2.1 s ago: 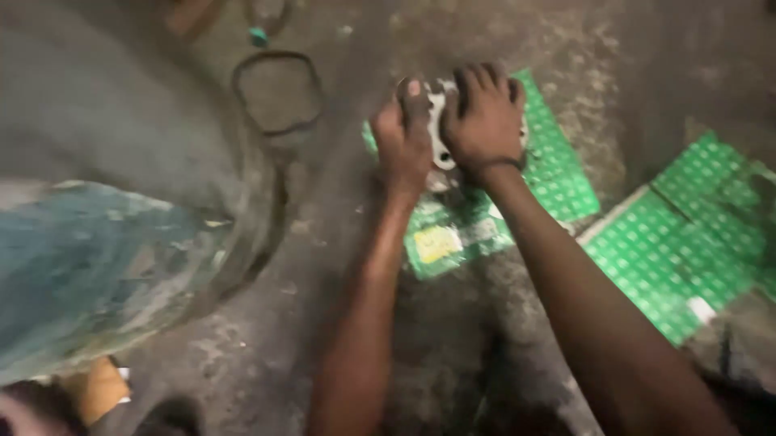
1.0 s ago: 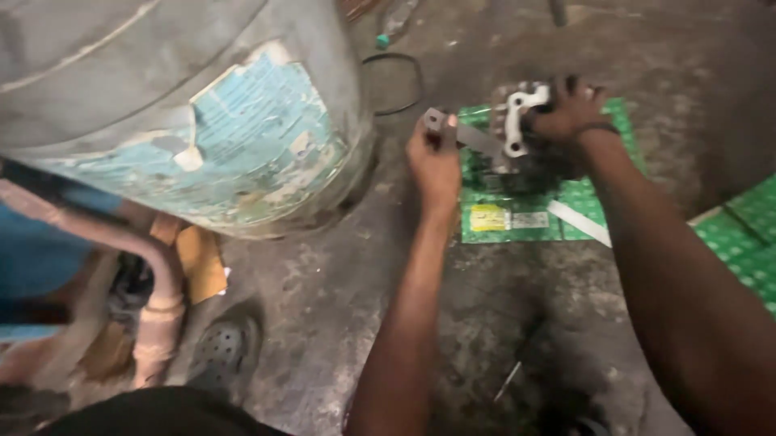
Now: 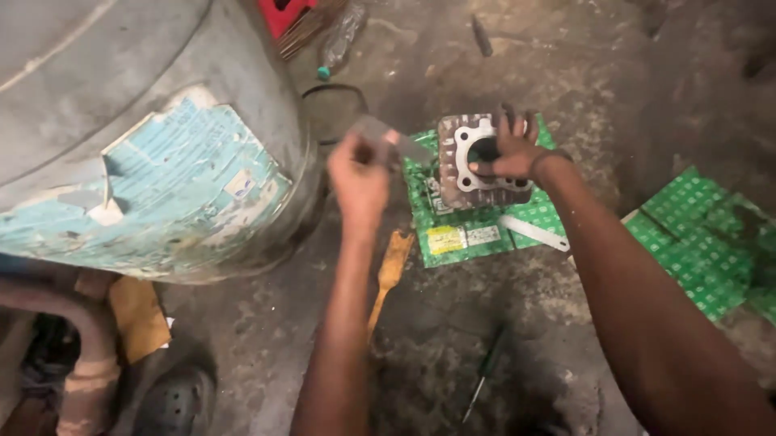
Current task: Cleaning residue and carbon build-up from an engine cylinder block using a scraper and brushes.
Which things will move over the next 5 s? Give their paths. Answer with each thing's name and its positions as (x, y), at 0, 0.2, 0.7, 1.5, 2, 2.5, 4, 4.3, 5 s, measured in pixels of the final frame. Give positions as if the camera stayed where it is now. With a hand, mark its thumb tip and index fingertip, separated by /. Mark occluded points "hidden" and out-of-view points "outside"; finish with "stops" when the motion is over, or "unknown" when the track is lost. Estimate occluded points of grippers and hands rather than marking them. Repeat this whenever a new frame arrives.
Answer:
finned engine cylinder block: (483, 160) (488, 160) (481, 173) (486, 179) (488, 181) (487, 180) (482, 172) stops
flat metal scraper blade: (390, 139) (436, 164) (444, 181) (418, 154) (442, 162) (430, 151) (438, 165) (453, 154) (455, 161)
left hand: (398, 148)/(403, 137) (431, 172)/(424, 156) (442, 174)/(437, 164) (424, 156)/(420, 164) (444, 171)/(437, 176) (437, 167)/(417, 161) (433, 180)/(430, 169) (446, 170)/(445, 173) (446, 173)/(437, 165)
right hand: (472, 172)/(506, 110) (473, 171)/(504, 108) (470, 177)/(503, 116) (478, 195)/(510, 121) (480, 193)/(513, 119) (487, 182)/(502, 125) (474, 127)/(470, 112) (465, 125)/(462, 107) (468, 121)/(465, 108)

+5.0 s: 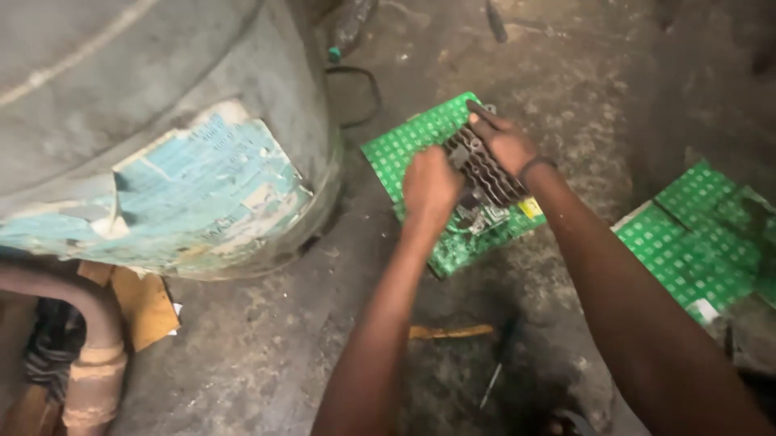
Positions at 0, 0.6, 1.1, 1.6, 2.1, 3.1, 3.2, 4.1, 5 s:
flat metal scraper blade: (456, 157) (451, 183) (449, 183) (448, 182) hidden hidden hidden hidden hidden
left hand: (447, 171)/(437, 162) (461, 164)/(455, 170) (460, 152)/(452, 144) (463, 168)/(460, 172) (444, 156)/(443, 157) (451, 163)/(453, 164) (458, 160)/(461, 162) (445, 154)/(436, 156) (456, 159)/(458, 157)
right hand: (470, 115)/(465, 101) (472, 121)/(469, 107) (470, 121)/(468, 107) (474, 125)/(471, 113) (478, 125)/(473, 113) (479, 131)/(473, 121) (479, 129)/(473, 119) (473, 129)/(473, 116) (481, 124)/(483, 123)

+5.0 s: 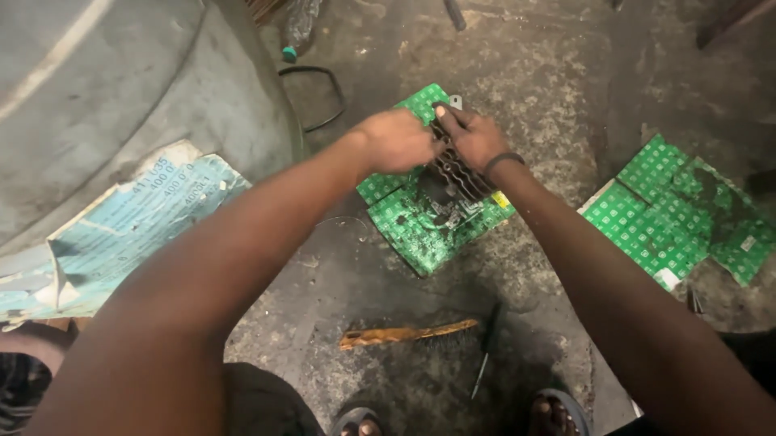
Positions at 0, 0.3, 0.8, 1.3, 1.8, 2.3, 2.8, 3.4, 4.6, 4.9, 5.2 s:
left hand: (418, 151)/(421, 148) (414, 152)/(409, 151) (386, 133)/(385, 134) (415, 150)/(407, 146) (420, 150)/(412, 153) (405, 161)/(401, 162) (410, 154)/(401, 156) (374, 118)/(371, 119) (384, 126)/(379, 130) (384, 138)/(380, 140) (400, 151)/(391, 155)
right hand: (440, 112)/(442, 109) (436, 113)/(437, 107) (433, 112)/(436, 103) (431, 116)/(447, 116) (430, 117)/(449, 119) (430, 116)/(450, 119) (432, 115)/(450, 117) (425, 120)/(441, 129) (425, 119)/(442, 124) stops

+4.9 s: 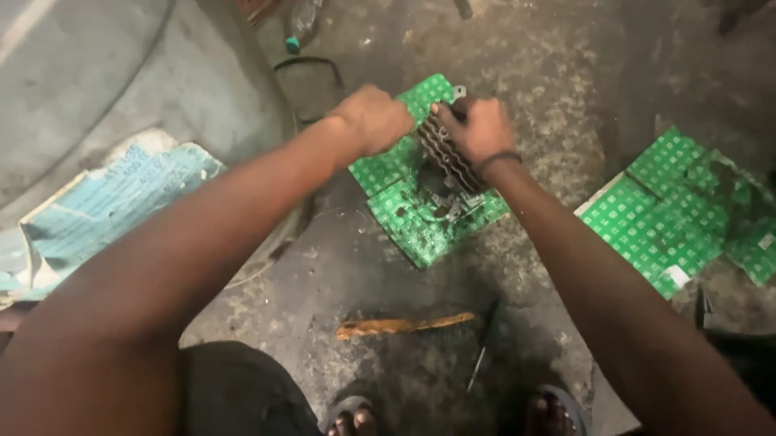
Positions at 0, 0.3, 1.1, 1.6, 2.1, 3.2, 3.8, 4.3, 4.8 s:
left hand: (390, 129)/(386, 132) (407, 143)/(397, 147) (372, 112)/(369, 115) (414, 153)/(408, 156) (421, 151)/(415, 153) (410, 154)/(406, 154) (416, 144)/(407, 147) (415, 151)/(406, 155) (403, 152)/(408, 152)

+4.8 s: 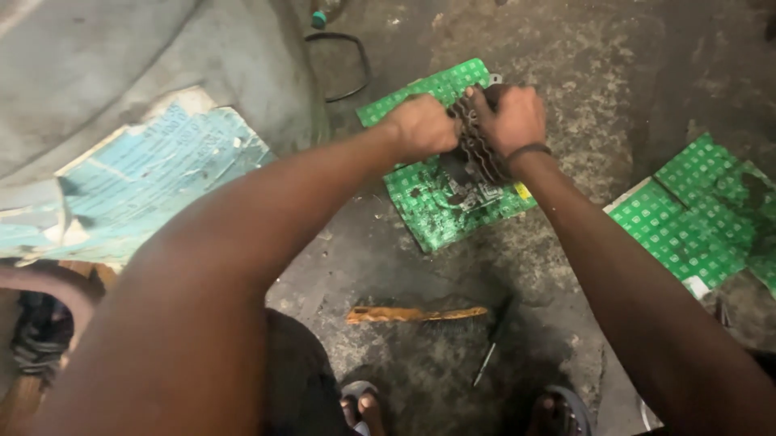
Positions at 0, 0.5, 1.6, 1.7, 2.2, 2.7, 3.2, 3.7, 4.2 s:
flat metal scraper blade: hidden hidden (429, 82) (439, 121) hidden hidden hidden hidden hidden
left hand: (428, 138)/(433, 137) (435, 153)/(430, 153) (399, 99)/(390, 102) (406, 138)/(405, 131) (450, 152)/(447, 146) (464, 147)/(465, 136) (464, 147)/(459, 140) (455, 156)/(446, 152) (427, 101)/(423, 92)

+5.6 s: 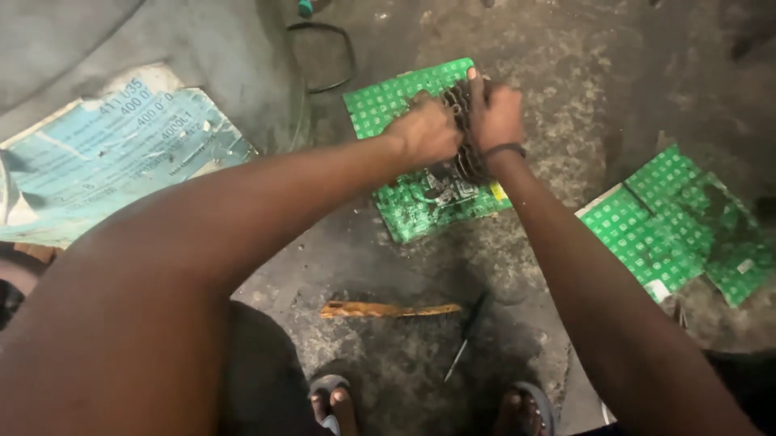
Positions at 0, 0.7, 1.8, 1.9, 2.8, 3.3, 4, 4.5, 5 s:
flat metal scraper blade: hidden hidden (440, 152) (441, 151) (429, 138) (450, 151) hidden hidden hidden
left hand: (439, 145)/(431, 139) (399, 83)/(396, 77) (457, 143)/(461, 152) (461, 149)/(463, 158) (453, 134)/(452, 142) (472, 142)/(471, 149) (484, 166)/(479, 168) (477, 159)/(473, 159) (434, 145)/(431, 143)
right hand: (472, 68)/(476, 91) (467, 73)/(475, 88) (471, 74)/(485, 92) (470, 74)/(483, 91) (473, 80)/(483, 93) (474, 79)/(486, 96) (474, 83)/(488, 96) stops

